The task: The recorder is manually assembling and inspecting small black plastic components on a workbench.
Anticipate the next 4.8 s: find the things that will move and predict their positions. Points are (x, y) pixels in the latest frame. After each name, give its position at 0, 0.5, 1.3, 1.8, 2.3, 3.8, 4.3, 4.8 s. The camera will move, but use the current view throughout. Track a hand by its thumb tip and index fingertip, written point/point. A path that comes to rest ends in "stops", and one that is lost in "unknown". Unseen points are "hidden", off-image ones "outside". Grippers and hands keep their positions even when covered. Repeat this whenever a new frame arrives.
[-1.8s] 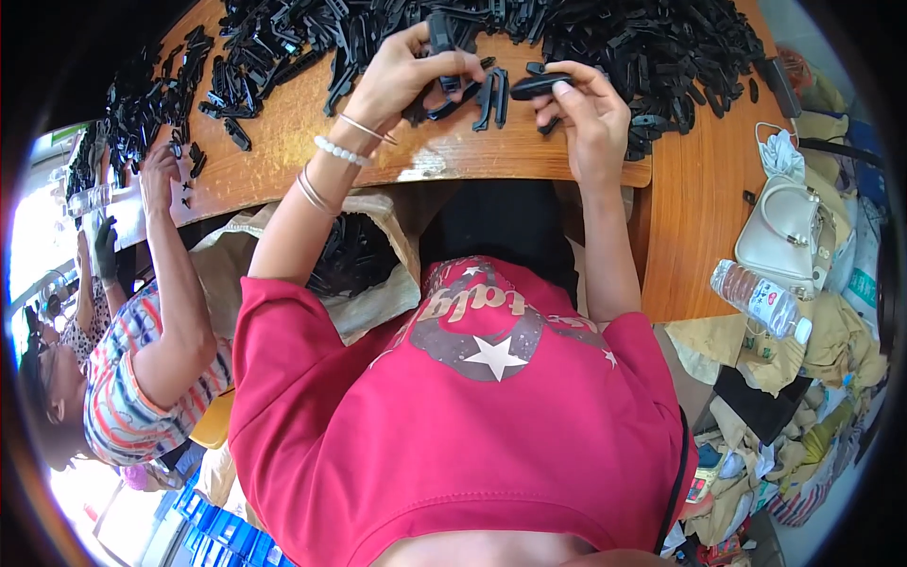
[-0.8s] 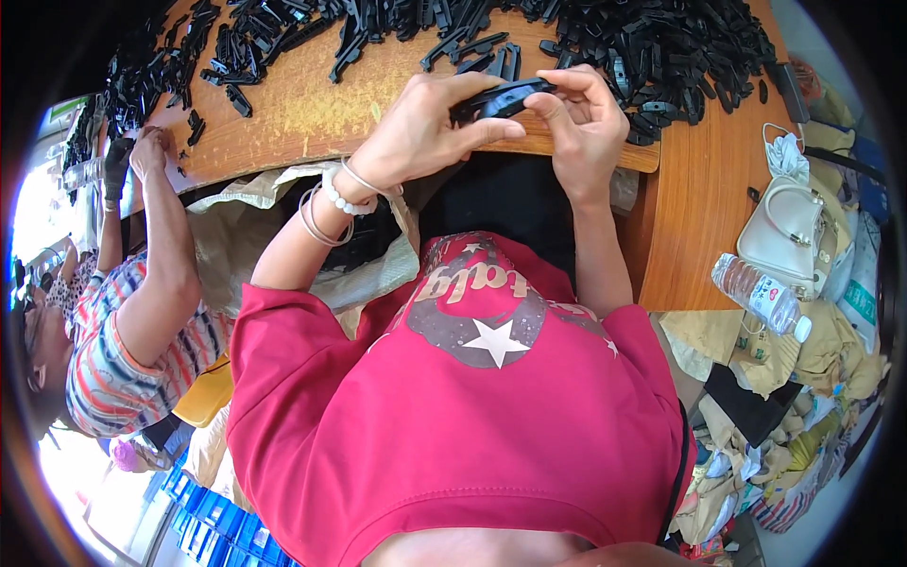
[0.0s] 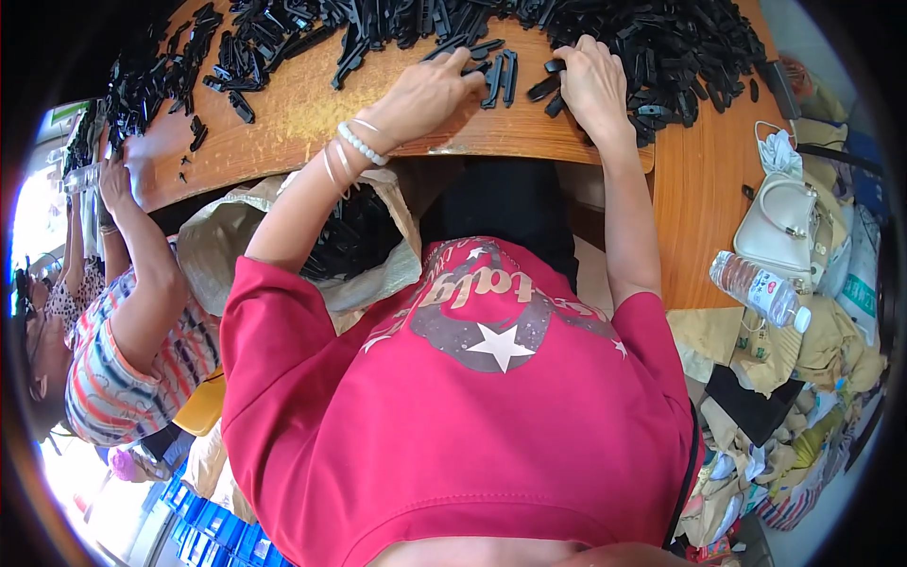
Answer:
black plastic lever: (472, 69) (493, 68) (438, 100) hidden hidden hidden hidden hidden
black oval plastic cover: (558, 65) (504, 84) (443, 108) hidden hidden hidden hidden hidden
black plastic lever: (493, 82) (493, 82) (493, 82) (477, 73) (507, 82) hidden hidden hidden
black oval plastic cover: (543, 88) (535, 93) (522, 103) (562, 82) (513, 94) hidden hidden hidden
black plastic lever: (509, 78) (509, 78) (509, 78) (509, 78) hidden (483, 71) (454, 87) (508, 99)
black oval plastic cover: hidden hidden hidden hidden hidden (562, 91) (568, 95) (519, 109)
left hand: (470, 97)/(479, 84) (495, 68)/(502, 72) (464, 47)/(459, 78) (486, 89)/(469, 76) (525, 112)/(519, 81) (469, 79)/(473, 69) (450, 79)/(453, 87) (515, 99)/(518, 104)
right hand: (567, 66)/(562, 55) (522, 89)/(517, 65) (525, 109)/(525, 87) (559, 91)/(555, 67) (538, 100)/(536, 81) (564, 102)/(576, 87) (567, 98)/(577, 82) (538, 119)/(540, 99)

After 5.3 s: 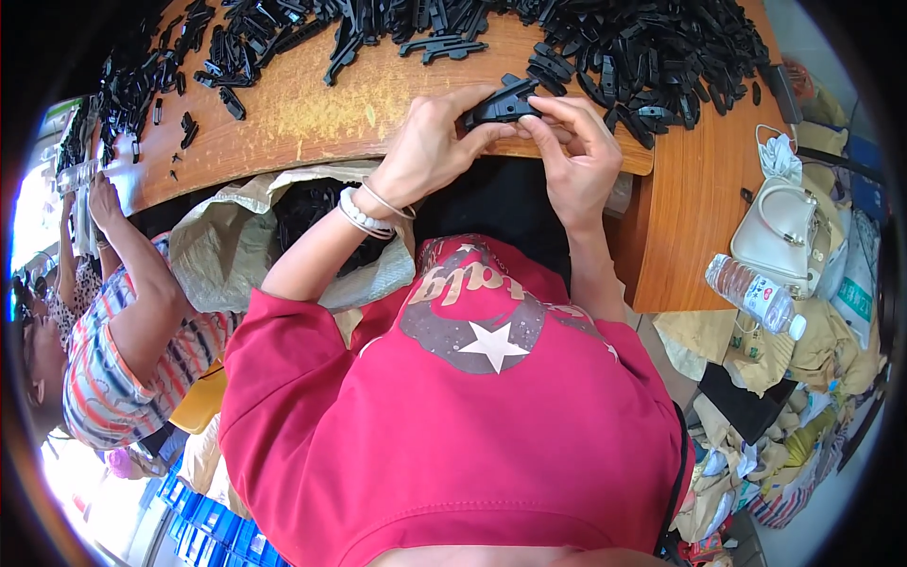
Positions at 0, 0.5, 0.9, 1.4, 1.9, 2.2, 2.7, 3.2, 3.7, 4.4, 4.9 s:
black plastic lever: (499, 95) (459, 85) hidden hidden hidden hidden hidden hidden hidden hidden hidden
black oval plastic cover: (506, 109) (464, 95) hidden hidden hidden hidden hidden hidden hidden hidden hidden
black plastic lever: hidden hidden (464, 53) (496, 82) (494, 101) (472, 100) hidden hidden hidden hidden hidden
black oval plastic cover: (522, 89) (522, 88) (515, 94) (511, 94) (505, 110) (486, 107) hidden hidden hidden hidden hidden
black plastic lever: hidden hidden hidden (433, 45) (433, 45) (433, 45) (433, 45) (493, 72) (494, 78) (379, 27) hidden
black oval plastic cover: hidden hidden hidden hidden hidden hidden (548, 74) (497, 103) (497, 93) (386, 35) hidden
left hand: (502, 131)/(500, 94) (443, 50)/(463, 80) (454, 54)/(443, 47) (508, 106)/(502, 89) (503, 133)/(494, 101) (488, 125)/(483, 100) (372, 84)/(368, 71) (477, 75)/(478, 67) (490, 109)/(492, 75) outside/(397, 15) (413, 21)/(392, 13)
right hand: (528, 119)/(534, 97) (527, 102)/(537, 85) (522, 100)/(535, 93) (526, 103)/(524, 87) (516, 114)/(525, 95) (509, 114)/(513, 94) (550, 82)/(560, 76) (518, 107)/(517, 86) (514, 103)/(535, 65) (545, 79)/(560, 65) (541, 86)/(550, 74)

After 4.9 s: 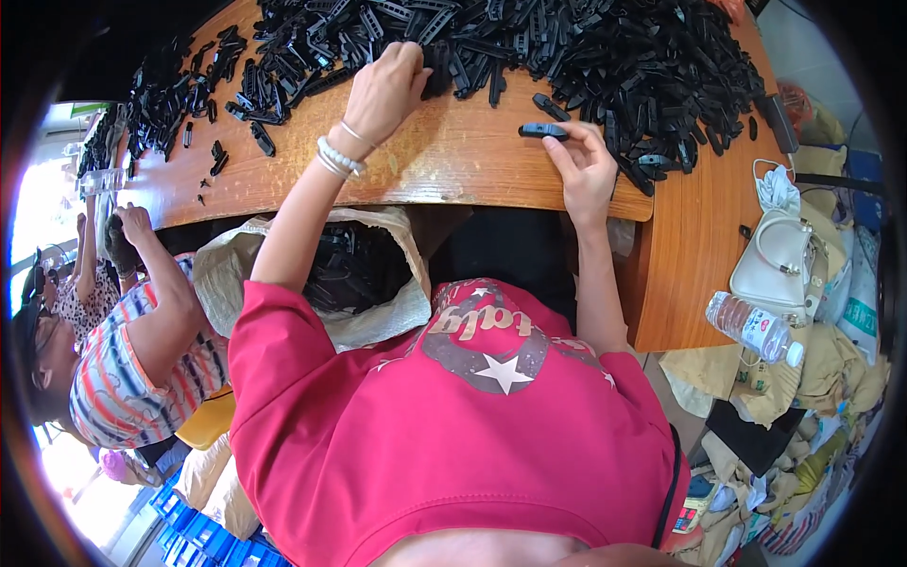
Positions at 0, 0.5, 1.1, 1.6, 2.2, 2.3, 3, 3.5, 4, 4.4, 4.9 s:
black plastic lever: hidden (481, 97) (495, 123) (506, 141) hidden hidden hidden hidden hidden hidden hidden
black oval plastic cover: (543, 130) (549, 120) (501, 134) (509, 152) hidden hidden hidden hidden hidden hidden hidden
black plastic lever: hidden hidden hidden (458, 115) (458, 115) (458, 115) (502, 135) (500, 143) hidden hidden hidden
black oval plastic cover: (550, 108) (550, 108) (550, 108) (550, 108) (551, 104) (549, 103) (509, 153) (507, 154) hidden hidden hidden
left hand: (434, 75)/(415, 66) (466, 87)/(473, 114) (481, 113)/(496, 140) (501, 173)/(501, 135) (439, 137)/(416, 154) (448, 127)/(417, 143) (496, 137)/(503, 133) (500, 168)/(501, 137) (454, 62)/(438, 77) (468, 103)/(461, 94) (465, 126)/(455, 114)
right hand: (549, 140)/(558, 129) (556, 121)/(556, 109) (523, 143)/(517, 124) (519, 164)/(531, 132) (555, 110)/(568, 106) (552, 111)/(565, 107) (529, 159)/(529, 141) (515, 160)/(524, 133) (566, 90)/(578, 65) (552, 127)/(548, 100) (581, 166)/(596, 156)

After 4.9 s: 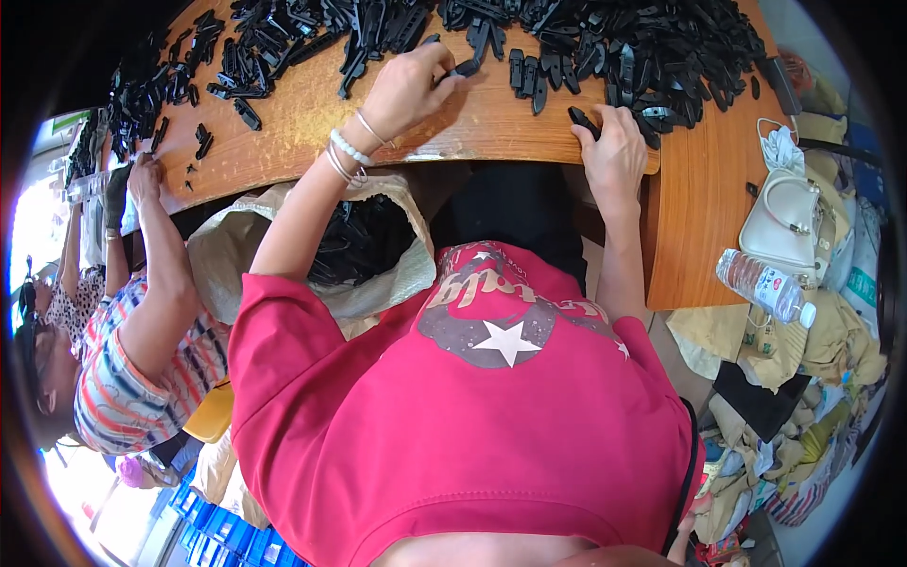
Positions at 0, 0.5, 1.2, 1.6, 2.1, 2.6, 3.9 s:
black plastic lever: (459, 71) (483, 86) (516, 91) (510, 111) hidden hidden hidden
black oval plastic cover: (584, 122) (581, 89) (519, 107) (514, 125) hidden hidden hidden
black plastic lever: hidden (420, 56) (420, 56) (420, 56) (420, 56) (436, 53) (381, 69)
black oval plastic cover: hidden hidden hidden hidden (541, 99) (567, 94) (382, 77)
left hand: (459, 81)/(448, 70) (471, 64)/(490, 76) (513, 125)/(513, 79) (506, 143)/(512, 101) (349, 212)/(341, 199) (438, 60)/(426, 56) (404, 22)/(399, 41)
right hand: (583, 120)/(599, 108) (571, 100)/(571, 78) (537, 119)/(540, 106) (525, 135)/(536, 101) (548, 93)/(558, 93) (554, 103)/(560, 85) (510, 79)/(531, 67)

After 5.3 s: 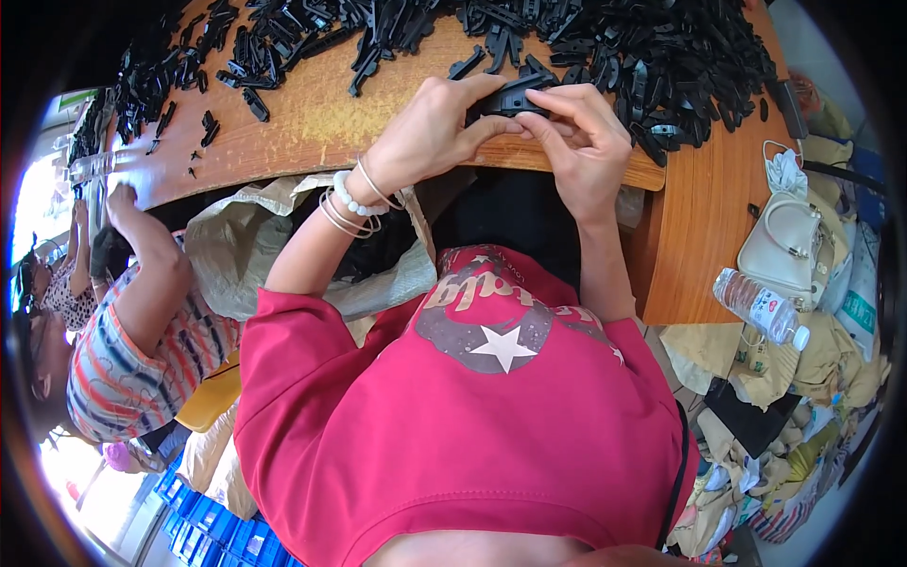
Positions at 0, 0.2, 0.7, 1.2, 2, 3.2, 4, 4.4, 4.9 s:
black plastic lever: (513, 88) (513, 100) (424, 191) hidden hidden hidden hidden hidden hidden
black oval plastic cover: (516, 102) (513, 116) (430, 200) hidden hidden hidden hidden hidden hidden
black plastic lever: (466, 64) (466, 64) (466, 64) (454, 70) (483, 84) (433, 84) hidden hidden hidden
black oval plastic cover: hidden hidden (534, 73) (534, 67) (496, 99) (438, 94) hidden hidden hidden
black plastic lever: hidden hidden hidden hidden hidden hidden (417, 29) (454, 51) (482, 74)
black oval plastic cover: hidden hidden hidden hidden hidden (572, 74) (554, 55) (467, 117) (487, 91)
left hand: (516, 123)/(512, 92) (496, 129)/(502, 93) (410, 223)/(407, 185) (425, 76)/(468, 52) (491, 87)/(497, 81) (432, 49)/(440, 76) (424, 44)/(412, 30) (463, 55)/(459, 66) (472, 77)/(478, 79)
right hand: (529, 116)/(533, 93) (520, 127)/(532, 90) (487, 137)/(481, 119) (539, 71)/(547, 64) (517, 101)/(515, 90) (558, 77)/(561, 64) (561, 69)/(568, 61) (489, 115)/(481, 101) (507, 99)/(510, 89)

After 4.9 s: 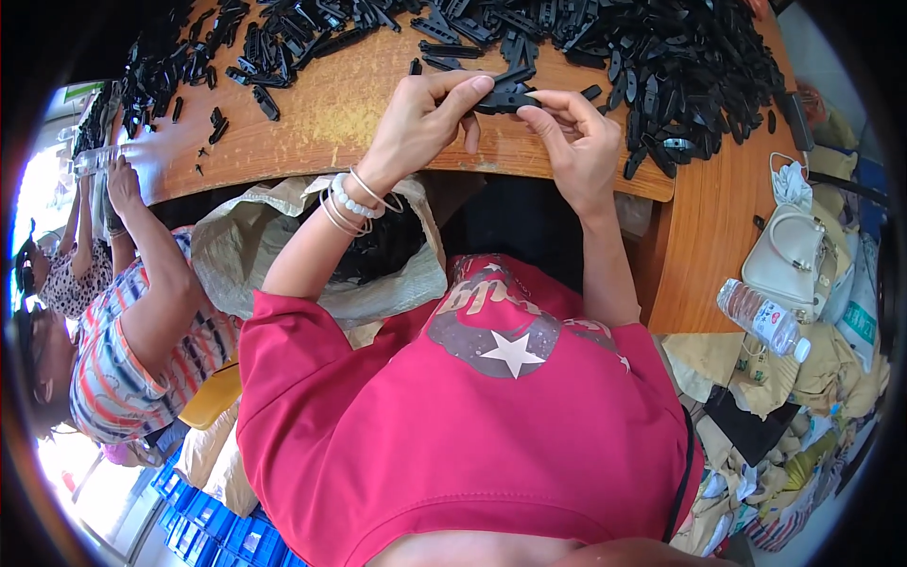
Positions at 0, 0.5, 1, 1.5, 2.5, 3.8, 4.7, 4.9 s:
black plastic lever: (503, 84) (509, 107) (355, 244) hidden hidden hidden hidden hidden
black oval plastic cover: (507, 101) (510, 118) (361, 250) hidden hidden hidden hidden hidden
black plastic lever: (417, 111) (417, 111) (417, 111) (427, 104) (480, 132) hidden hidden hidden
black oval plastic cover: hidden hidden hidden (578, 80) (491, 136) hidden hidden hidden
black plastic lever: hidden (411, 81) (411, 81) (411, 81) (411, 81) (501, 107) (432, 141) (448, 158)
black oval plastic cover: (532, 103) (532, 103) (532, 103) (532, 103) (532, 103) (508, 117) (438, 145) (455, 160)
black plastic lever: hidden (454, 71) (454, 71) (454, 71) (454, 71) (454, 71) (492, 97) (522, 92)
black oval plastic cover: hidden hidden hidden hidden hidden hidden (512, 119) (527, 108)
left hand: (494, 87)/(498, 88) (510, 139)/(507, 100) (372, 259)/(356, 231) (422, 112)/(413, 103) (489, 147)/(494, 108) (501, 137)/(507, 91) (489, 91)/(490, 96) (515, 121)/(508, 103)
right hand: (527, 110)/(530, 99) (530, 122)/(539, 98) (566, 108)/(560, 97) (583, 93)/(584, 79) (512, 142)/(517, 119) (527, 124)/(535, 92) (535, 116)/(526, 106) (543, 112)/(537, 102)

